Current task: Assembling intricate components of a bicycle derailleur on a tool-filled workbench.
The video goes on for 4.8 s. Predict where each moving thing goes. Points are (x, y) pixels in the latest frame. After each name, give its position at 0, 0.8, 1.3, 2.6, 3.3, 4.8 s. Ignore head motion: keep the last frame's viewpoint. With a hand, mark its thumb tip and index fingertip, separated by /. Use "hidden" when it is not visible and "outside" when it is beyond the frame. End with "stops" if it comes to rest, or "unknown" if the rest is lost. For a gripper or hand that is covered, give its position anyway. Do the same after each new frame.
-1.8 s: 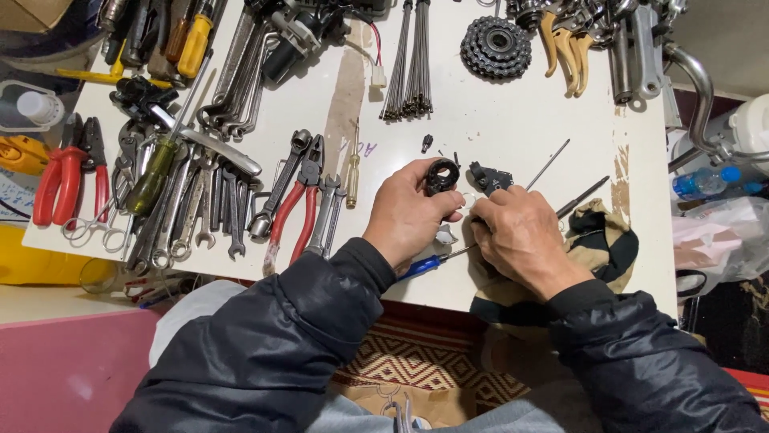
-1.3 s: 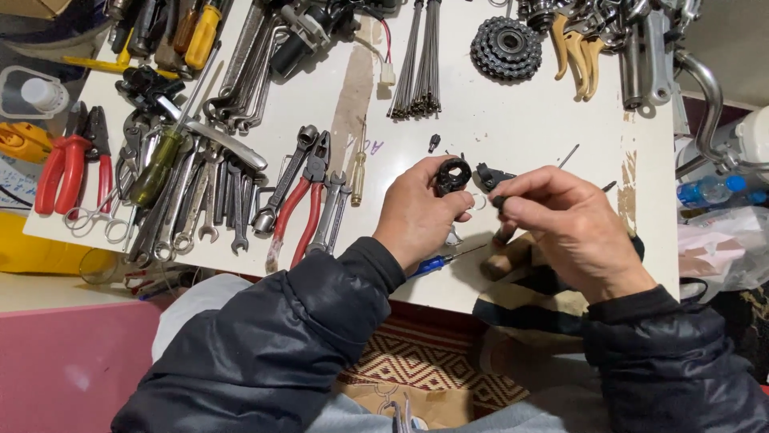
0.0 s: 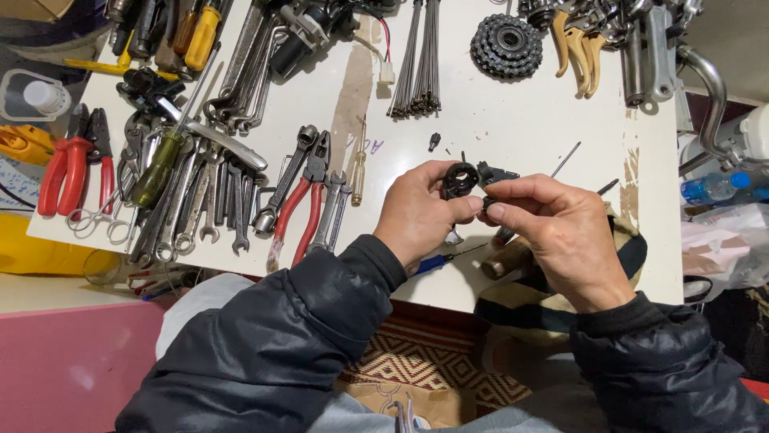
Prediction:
black shifter lever with round housing: (459, 183) (458, 184) (457, 182) (457, 183) (458, 185) (483, 201)
left hand: (478, 205)/(466, 170) (482, 197)/(479, 183) (483, 190)/(486, 162) (483, 192)/(487, 161) (484, 197)/(487, 165) (496, 226)/(507, 174)

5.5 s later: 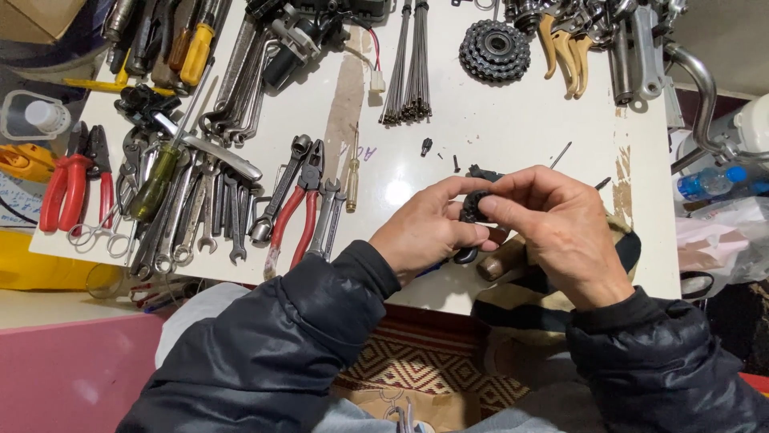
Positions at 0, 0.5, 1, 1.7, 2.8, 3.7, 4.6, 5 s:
black shifter lever with round housing: (473, 212) (464, 202) (437, 177) (437, 188) (456, 197) (492, 196) stops
ratchet mechanism with silver lever: hidden hidden (436, 229) (436, 229) (436, 229) (436, 229) (424, 219) (423, 213)
left hand: (486, 234)/(497, 191) (470, 189)/(488, 180) (437, 166)/(456, 159) (441, 166)/(455, 158) (460, 176)/(472, 163) (416, 246)/(417, 186) (419, 241)/(434, 199) (423, 240)/(428, 192)
right hand: (484, 203)/(489, 197) (500, 195)/(484, 185) (548, 163)/(540, 163) (463, 214)/(441, 204) (462, 217)/(442, 187) (498, 224)/(492, 207) stops

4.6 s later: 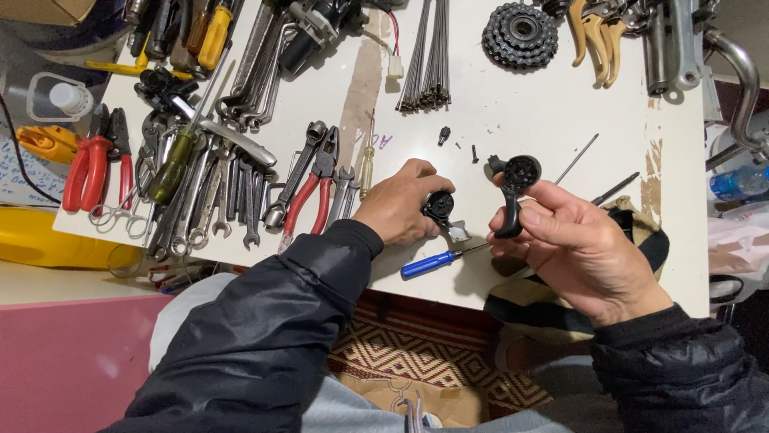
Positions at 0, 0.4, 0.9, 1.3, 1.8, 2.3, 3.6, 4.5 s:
black shifter lever with round housing: (515, 186) (515, 186) (528, 178) (529, 177) (530, 176) (528, 174) (507, 182) (498, 180)
ratchet mechanism with silver lever: (442, 210) (440, 204) (461, 204) (472, 196) (480, 182) (479, 173) (486, 177) (490, 184)
left hand: (434, 233)/(451, 191) (439, 232)/(445, 183) (461, 234)/(471, 185) (478, 224)/(488, 176) (481, 202)/(486, 159) (461, 173)/(482, 152) (464, 162)/(482, 171) (475, 167)/(487, 173)
right hand: (523, 214)/(516, 202) (523, 215)/(511, 200) (530, 205)/(526, 196) (531, 203)/(524, 194) (532, 202)/(514, 185) (531, 203)/(530, 190) (513, 210)/(516, 172) (499, 212)/(503, 170)

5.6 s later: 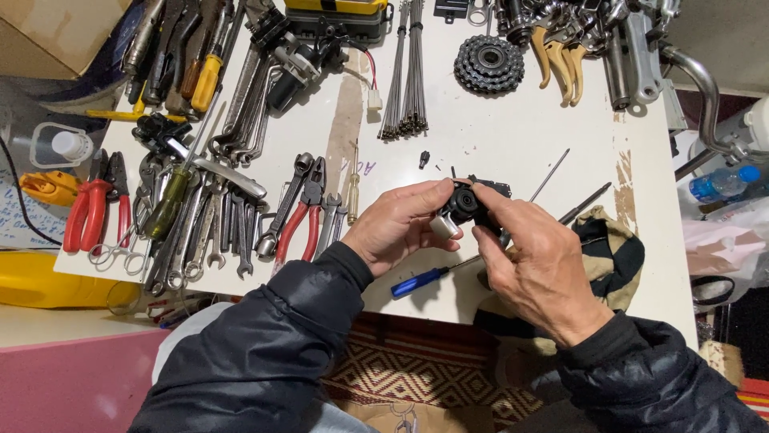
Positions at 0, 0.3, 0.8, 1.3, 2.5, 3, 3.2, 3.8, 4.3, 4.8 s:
black shifter lever with round housing: (469, 204) (466, 207) (456, 209) (447, 198) hidden hidden hidden hidden hidden hidden
ratchet mechanism with silver lever: (453, 213) (451, 216) (441, 220) (442, 188) (473, 215) (468, 218) (467, 220) (467, 219) stops
left hand: (446, 187)/(472, 190) (453, 195)/(471, 201) (455, 200)/(467, 188) (456, 196)/(450, 160) (485, 243)/(475, 159) (492, 251)/(470, 153) (495, 257)/(467, 154) (495, 256)/(467, 155) (488, 249)/(468, 158) (485, 247)/(467, 159)
right hand: (480, 229)/(476, 186) (479, 233)/(473, 190) (477, 227)/(462, 196) (469, 222)/(472, 188) (490, 229)/(462, 191) (487, 230)/(457, 194) stops

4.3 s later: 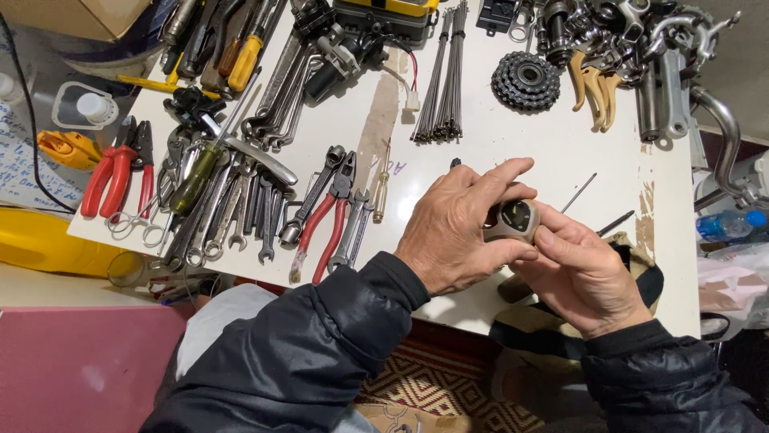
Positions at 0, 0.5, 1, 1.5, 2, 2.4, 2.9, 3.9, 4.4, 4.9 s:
ratchet mechanism with silver lever: (513, 220) (510, 219) (510, 217) (507, 215) (504, 220) (505, 222) (505, 229) (502, 239) (503, 243) (501, 227)
left hand: (531, 256)/(526, 164) (527, 253)/(524, 164) (525, 250)/(524, 165) (526, 244)/(522, 168) (512, 245)/(518, 180) (496, 245)/(500, 203) (495, 216)/(492, 203) (496, 253)/(507, 218) (501, 235)/(510, 220) (497, 213)/(509, 199)
right hand: (537, 233)/(502, 194) (535, 231)/(500, 195) (532, 231)/(499, 192) (531, 225)/(493, 195) (515, 227)/(497, 207) (512, 231)/(496, 206) (515, 236)/(505, 205) (518, 247)/(507, 224) (514, 251)/(504, 231) (518, 229)/(510, 211)

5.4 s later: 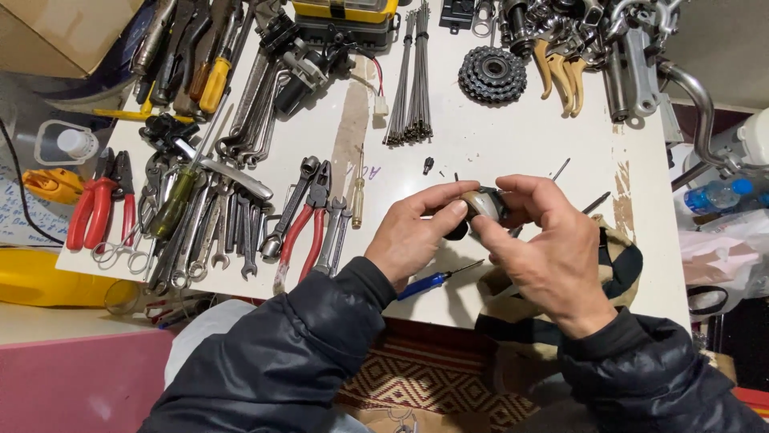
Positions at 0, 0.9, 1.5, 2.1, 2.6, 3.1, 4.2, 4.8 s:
black shifter lever with round housing: (459, 226) (469, 212) (464, 205) (462, 205) (434, 182) (426, 167) (432, 153) (441, 159)
ratchet mechanism with silver lever: (483, 206) (471, 202) (483, 200) (482, 199) (450, 177) (441, 160) (446, 146) (455, 150)
black plastic cover plate: (483, 196) (483, 196) (483, 196) (483, 196) (483, 196) (483, 198) (488, 199) (497, 154)
left hand: (463, 205)/(478, 188) (460, 202)/(465, 187) (455, 208)/(462, 183) (455, 205)/(463, 182) (413, 188)/(411, 164) (416, 175)/(413, 154) (418, 160)/(415, 139) (432, 160)/(433, 144)
right hand: (478, 218)/(499, 183) (460, 232)/(485, 187) (491, 213)/(504, 173) (506, 204)/(507, 167) (517, 206)/(522, 186) (496, 199)/(470, 181) (510, 203)/(509, 195) (524, 184)/(526, 186)

